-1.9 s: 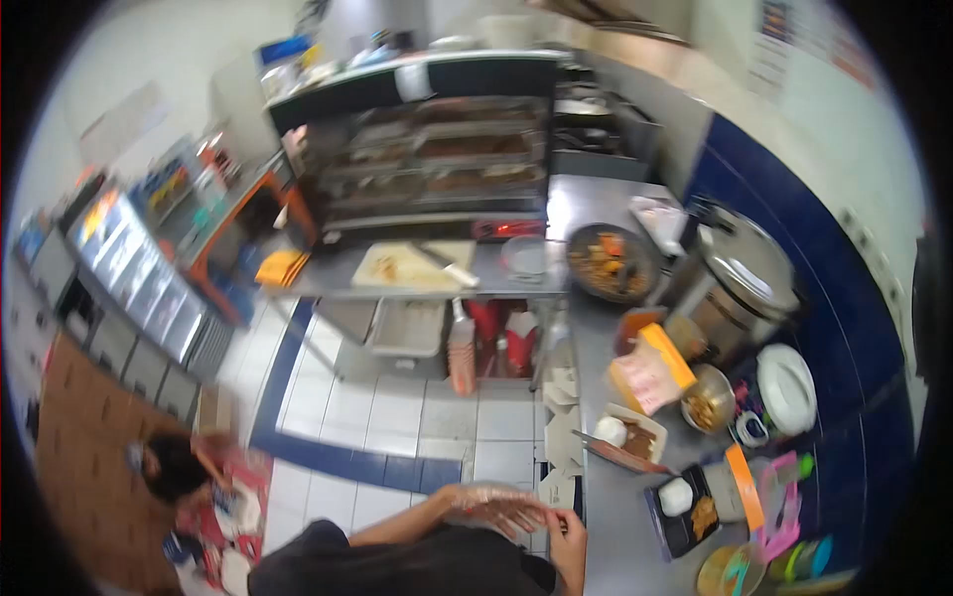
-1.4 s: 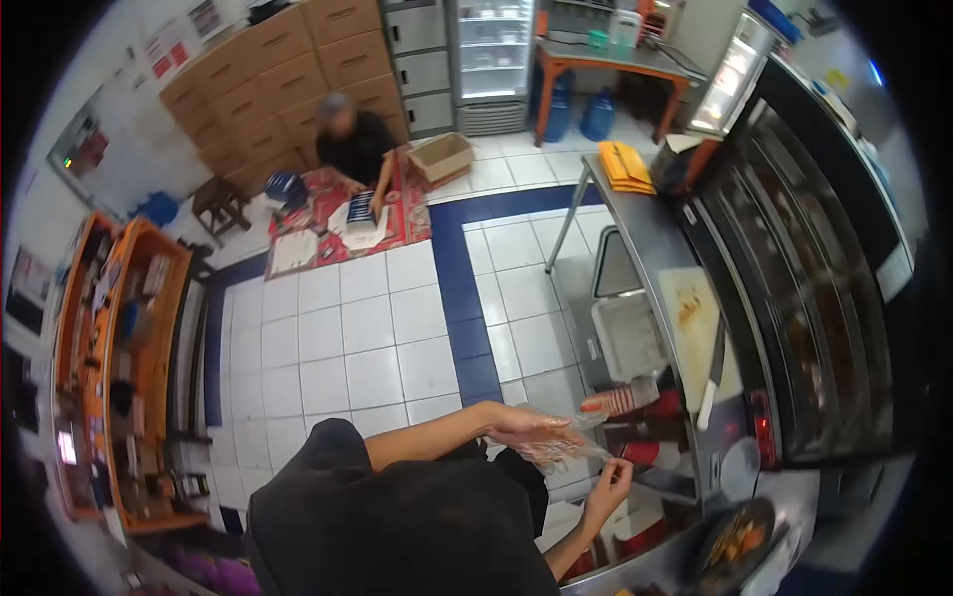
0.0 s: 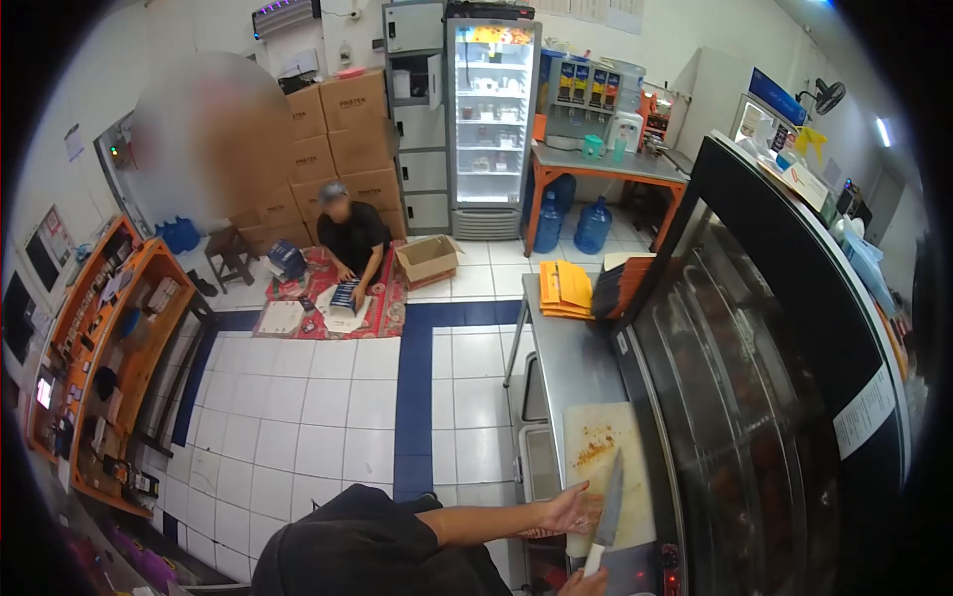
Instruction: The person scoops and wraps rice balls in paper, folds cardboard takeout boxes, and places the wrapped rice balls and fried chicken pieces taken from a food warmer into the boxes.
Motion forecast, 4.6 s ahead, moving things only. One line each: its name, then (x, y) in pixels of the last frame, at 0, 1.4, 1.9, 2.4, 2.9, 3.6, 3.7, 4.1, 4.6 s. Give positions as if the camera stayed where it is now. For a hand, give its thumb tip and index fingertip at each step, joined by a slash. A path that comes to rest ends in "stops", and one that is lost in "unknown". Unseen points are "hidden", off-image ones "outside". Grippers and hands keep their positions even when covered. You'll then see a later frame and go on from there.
dark gray trash bin lid: (533, 389) (535, 391) (541, 411) (529, 392) (542, 447) (573, 473) stops
left hand: (590, 483)/(604, 501) (531, 356)/(540, 381) (530, 378)/(538, 389) (529, 367)/(527, 365) (546, 441)/(552, 441) (394, 543)/(403, 543) (323, 568)/(329, 575) outside unknown
right hand: (581, 568)/(602, 565) (437, 517)/(439, 523) (452, 556)/(463, 563) (553, 496)/(575, 506) (337, 538)/(338, 558) (251, 527)/(247, 528) (233, 530)/(231, 529) (167, 580)/(173, 578) unknown

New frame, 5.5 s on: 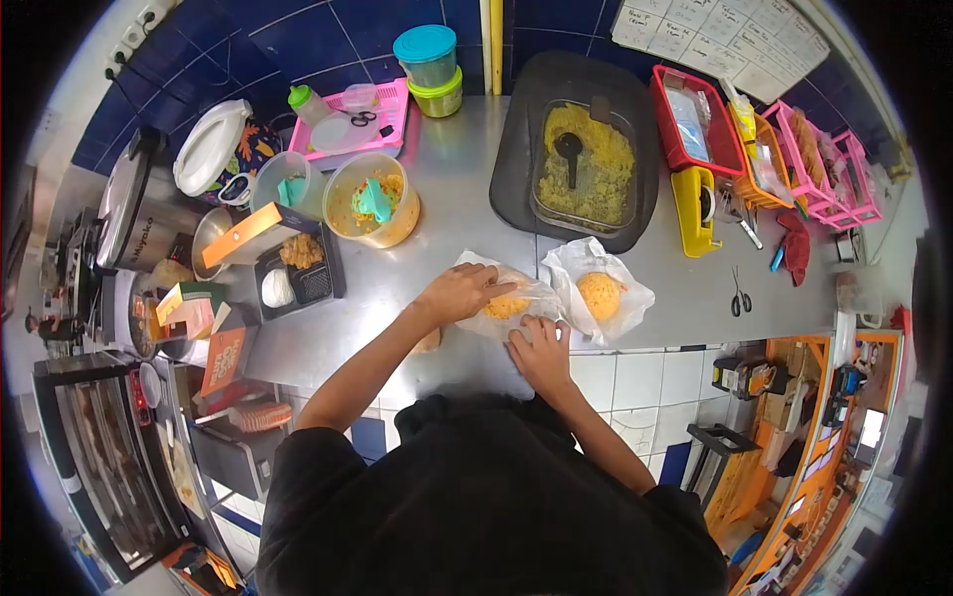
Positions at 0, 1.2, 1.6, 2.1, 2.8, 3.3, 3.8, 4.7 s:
rice ball in white paper: (505, 301) (506, 290) (504, 288) (515, 310) (460, 384) (372, 374) hidden hidden
left hand: (487, 296)/(513, 284) (472, 283)/(481, 276) (482, 281)/(483, 276) (488, 324)/(489, 314) (463, 412)/(454, 387) (363, 366)/(367, 355) (381, 294)/(355, 269) (587, 284)/(611, 290)
right hand: (509, 348)/(515, 329) (531, 322)/(539, 304) (535, 306)/(543, 296) (537, 316)/(537, 310) (461, 351)/(455, 355) (420, 372)/(419, 356) (644, 296)/(651, 291) (591, 338)/(612, 319)

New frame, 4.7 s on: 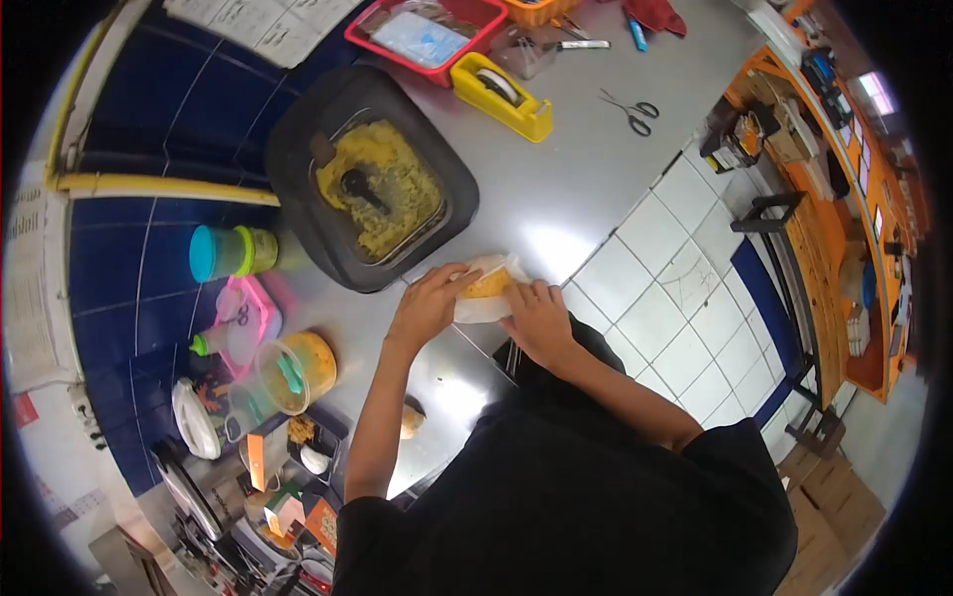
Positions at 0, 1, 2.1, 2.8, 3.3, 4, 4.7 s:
rice ball in white paper: (484, 288) (477, 292) (488, 286) (471, 279) (471, 271) (433, 286) (435, 287)
left hand: (451, 295)/(478, 275) (471, 310)/(465, 292) (461, 310)/(456, 301) (459, 305)/(454, 294) (457, 303)/(449, 280) (401, 292)/(430, 278) (409, 296)/(438, 277)
right hand: (504, 325)/(504, 295) (498, 295)/(499, 284) (515, 292)/(516, 274) (495, 268)/(485, 270) (472, 246)/(458, 260) (460, 300)/(458, 266) (452, 316)/(456, 299)

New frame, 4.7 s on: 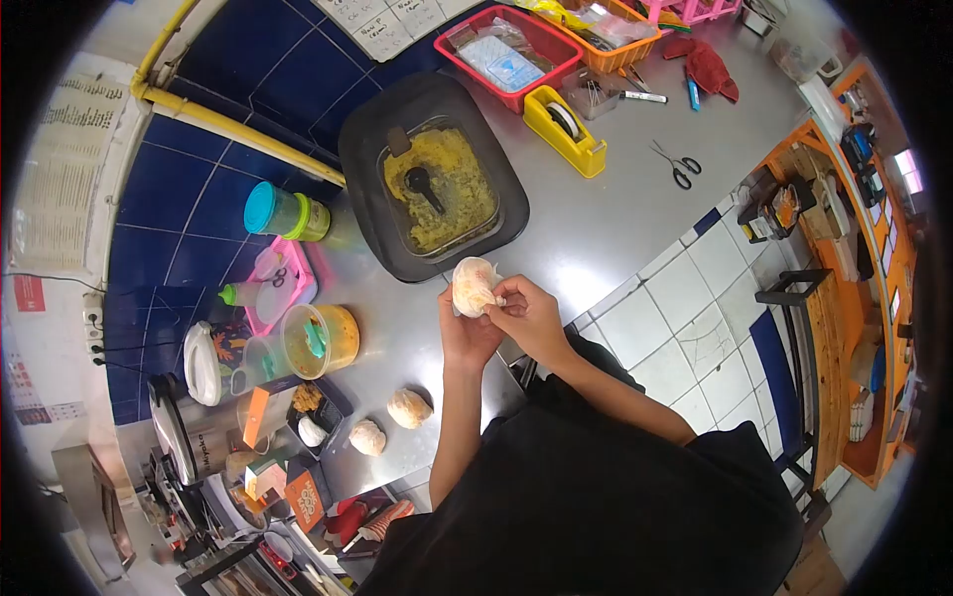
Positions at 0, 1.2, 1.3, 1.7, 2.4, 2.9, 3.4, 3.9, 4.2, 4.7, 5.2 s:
left hand: (452, 285)/(482, 274) (466, 299)/(439, 288) (461, 313)/(437, 302) (441, 398)/(429, 388) (402, 561)/(418, 560) (491, 553)/(497, 548) (513, 567)/(521, 556) outside outside outside outside
right hand: (488, 309)/(495, 295) (710, 308)/(706, 306) (792, 266)/(780, 266) (635, 344)/(644, 344) (572, 419)/(583, 416) (428, 490)/(430, 485) (366, 567)/(376, 554) (406, 554)/(407, 551) (419, 581)/(418, 577) outside outside

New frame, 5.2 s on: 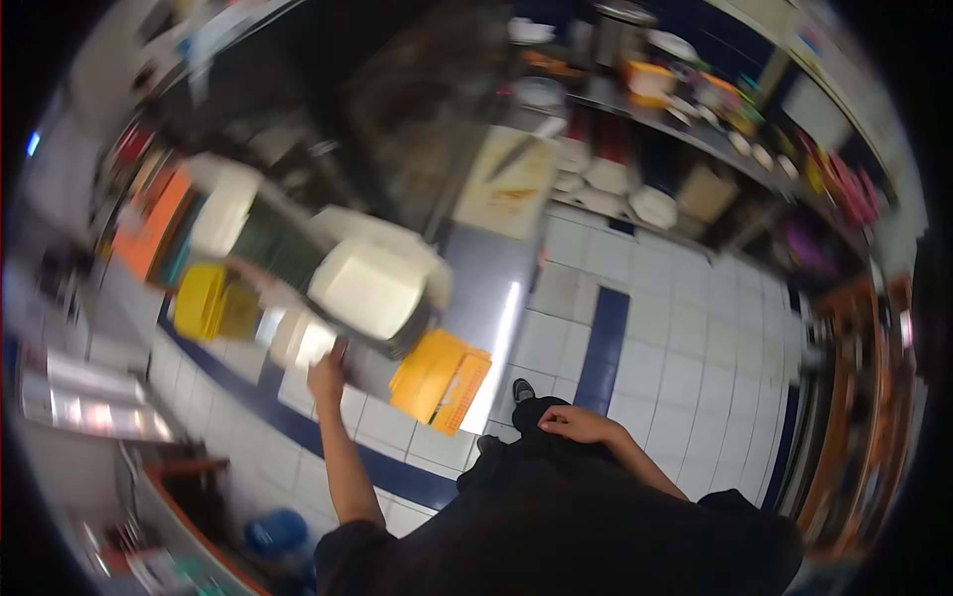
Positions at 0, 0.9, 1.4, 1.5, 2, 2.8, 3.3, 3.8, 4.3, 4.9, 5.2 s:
rice ball in white paper: (788, 168) (788, 168) (788, 168) (788, 168) (788, 168) (788, 168) (787, 164) (810, 170) (813, 169) (818, 171) hidden
rice ball in white paper: (762, 157) (762, 157) (762, 157) (762, 157) (762, 157) (762, 157) (762, 157) (768, 154) (769, 146) (780, 148) (793, 144)
red and white takeout box: (304, 341) (718, 334) (778, 301) (785, 281) (810, 214) (779, 150) stops
red and white takeout box: hidden (732, 338) (785, 320) (793, 301) (803, 247) (813, 190) stops
left hand: (338, 361)/(338, 349) (740, 365)/(723, 335) (795, 313)/(787, 313) (801, 291)/(796, 294) (818, 218)/(813, 224) (789, 167)/(787, 167) (791, 162)/(790, 154) (778, 158)/(772, 141) (779, 150)/(768, 142) (784, 160)/(779, 147) (778, 193)/(772, 186)
right hand: (542, 423)/(543, 423) (738, 399)/(755, 333) (787, 325)/(792, 309) (794, 302)/(797, 292) (807, 252)/(808, 251) (820, 199)/(822, 209) (786, 168)/(786, 157) (808, 170)/(810, 166) (811, 174)/(813, 166) (813, 189)/(812, 184) (785, 217)/(781, 216)

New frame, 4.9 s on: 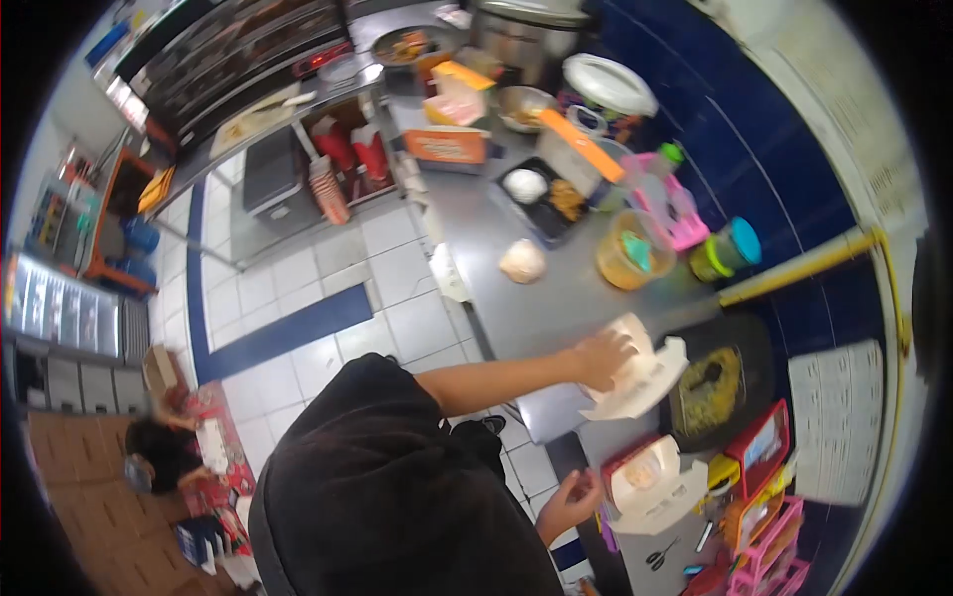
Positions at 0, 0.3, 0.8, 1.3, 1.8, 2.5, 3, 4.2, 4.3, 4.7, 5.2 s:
rice ball in white paper: (618, 352) (534, 324) hidden hidden hidden hidden hidden hidden hidden hidden hidden
stack of red takeout boxes: (414, 140) (414, 140) (414, 140) (414, 140) (426, 131) (416, 149) (410, 143) (284, 257) (240, 284) (140, 280) (104, 211)
left hand: (607, 378)/(627, 352) (376, 336)/(384, 319) (304, 421)/(297, 424) (332, 356)/(330, 365) (325, 349)/(324, 356) (314, 322)/(315, 327) (398, 173)/(403, 178) (275, 264)/(275, 267) (227, 283)/(228, 285) (133, 285)/(133, 272) (97, 234)/(97, 229)
right hand: (566, 476)/(586, 470) (418, 404)/(423, 398) (399, 242)/(410, 228) (427, 142)/(435, 123) (441, 140)/(448, 126) (438, 159)/(439, 141) (426, 152)/(437, 141) (322, 237)/(331, 242) (286, 264)/(291, 269) (184, 255)/(188, 280) (136, 214)/(136, 229)

